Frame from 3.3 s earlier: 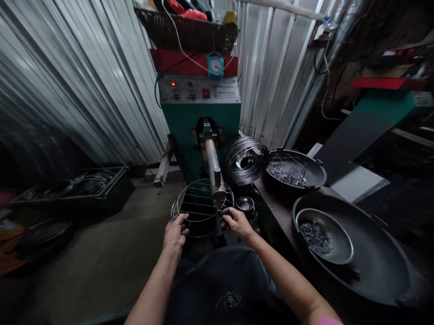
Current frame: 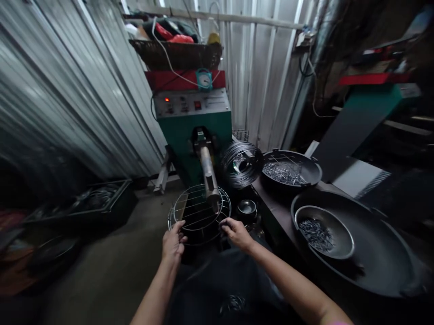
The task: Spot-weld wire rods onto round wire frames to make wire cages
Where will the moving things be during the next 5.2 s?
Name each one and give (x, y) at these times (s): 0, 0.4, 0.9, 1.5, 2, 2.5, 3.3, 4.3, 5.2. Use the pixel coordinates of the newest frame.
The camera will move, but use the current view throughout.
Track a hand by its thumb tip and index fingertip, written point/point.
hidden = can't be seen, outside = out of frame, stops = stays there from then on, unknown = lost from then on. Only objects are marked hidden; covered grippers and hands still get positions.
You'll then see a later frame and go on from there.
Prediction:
left hand: (185, 220)/(178, 227) (185, 219)/(178, 226) (185, 218)/(178, 224) (188, 216)/(181, 222) (187, 216)/(179, 225) (176, 215)/(174, 224) (181, 220)/(172, 224) (183, 218)/(174, 224) (184, 221)/(178, 230)
right hand: (221, 225)/(221, 227) (229, 216)/(227, 215) (219, 225)/(218, 226) (221, 219)/(220, 219) (231, 216)/(229, 213) unknown

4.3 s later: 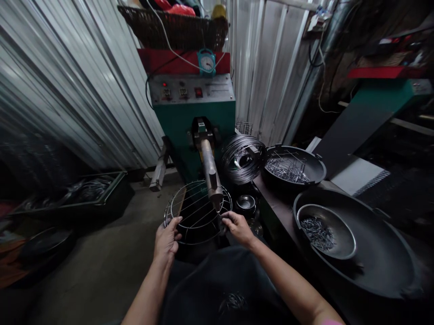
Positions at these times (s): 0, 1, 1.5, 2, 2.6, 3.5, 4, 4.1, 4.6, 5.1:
handful of short wire rods: hidden hidden hidden (314, 233) (231, 295) (236, 295) (239, 294) (242, 293) (244, 295) (241, 298)
right hand: (222, 219)/(219, 219) (226, 217)/(221, 213) (344, 258)/(337, 252) (317, 238)/(316, 233) (239, 307)/(236, 291) (242, 316)/(244, 315) (254, 310)/(253, 312) (254, 305)/(253, 304) (250, 295)/(246, 292) (248, 295)/(244, 293)

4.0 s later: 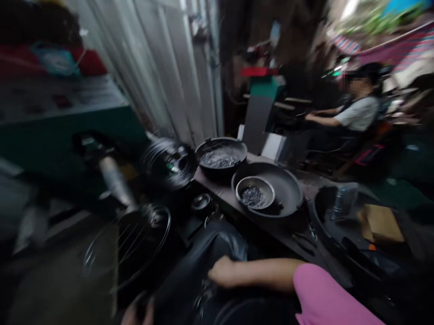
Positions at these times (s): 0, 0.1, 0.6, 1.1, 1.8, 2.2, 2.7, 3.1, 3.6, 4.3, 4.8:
round wire cage frame: (127, 248) (127, 248) (127, 248) (127, 248) (127, 248) (127, 248) (130, 238) (130, 241) (128, 234) (123, 233) (124, 230)
handful of short wire rods: (207, 283) (210, 279) (211, 279) (210, 284) (205, 289) (203, 295) stops
right hand: (219, 283)/(219, 286) (217, 280)/(217, 280) (211, 275)/(209, 275) (210, 277)/(208, 278) (200, 289)/(197, 294) (215, 248)/(214, 248) (220, 242)/(216, 240) (219, 239)/(221, 239) (171, 225)/(172, 225) (160, 232)/(159, 233) (158, 229)/(157, 230)

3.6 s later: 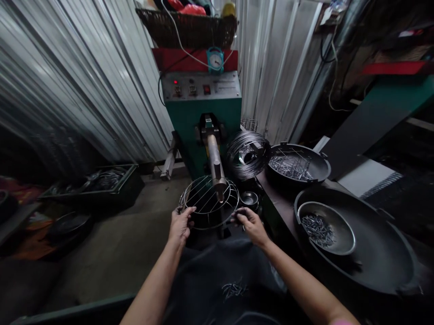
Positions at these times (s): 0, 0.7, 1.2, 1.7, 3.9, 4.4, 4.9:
right hand: (238, 214)/(237, 214) (226, 213)/(224, 214) (226, 210)/(224, 210) (224, 209)/(223, 209) (231, 202)/(228, 202) (225, 213)/(224, 213) (225, 208)/(223, 208)

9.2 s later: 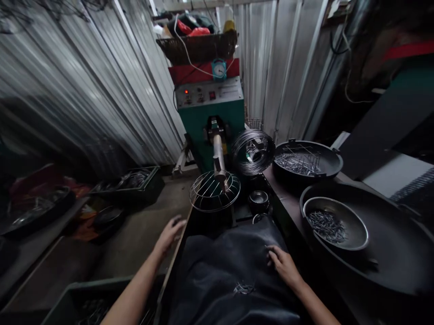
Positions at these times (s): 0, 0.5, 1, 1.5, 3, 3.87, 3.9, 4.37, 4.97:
left hand: (186, 220)/(184, 218) (200, 190)/(198, 193) unknown
right hand: (268, 251)/(265, 250) (270, 251)/(266, 253) (267, 235)/(265, 235) (227, 204)/(227, 204) (228, 199)/(226, 199) (227, 196)/(226, 198) (227, 196)/(226, 198) (240, 196)/(238, 196) (256, 230)/(255, 230)

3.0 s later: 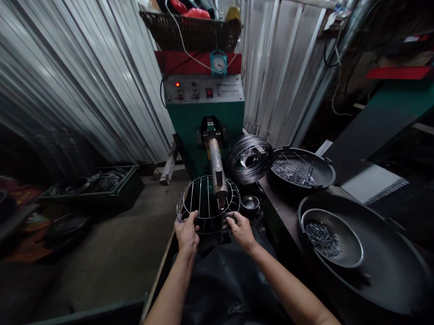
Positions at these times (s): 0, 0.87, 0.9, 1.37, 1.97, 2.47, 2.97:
right hand: (227, 218)/(224, 217) (225, 214)/(224, 215) (226, 214)/(224, 214) (242, 215)/(238, 212) (257, 251)/(255, 250) (223, 225)/(220, 224) (227, 218)/(225, 219)

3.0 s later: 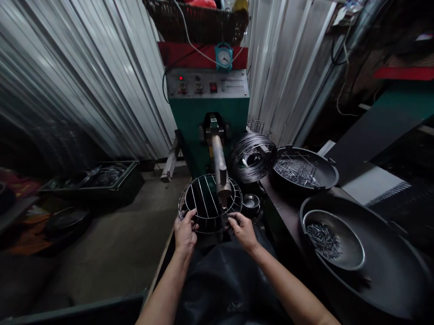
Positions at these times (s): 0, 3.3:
round wire cage frame: (210, 204) (229, 201)
left hand: (197, 209)/(188, 212) (226, 205)/(219, 199)
right hand: (229, 217)/(227, 218) (262, 259)/(260, 252)

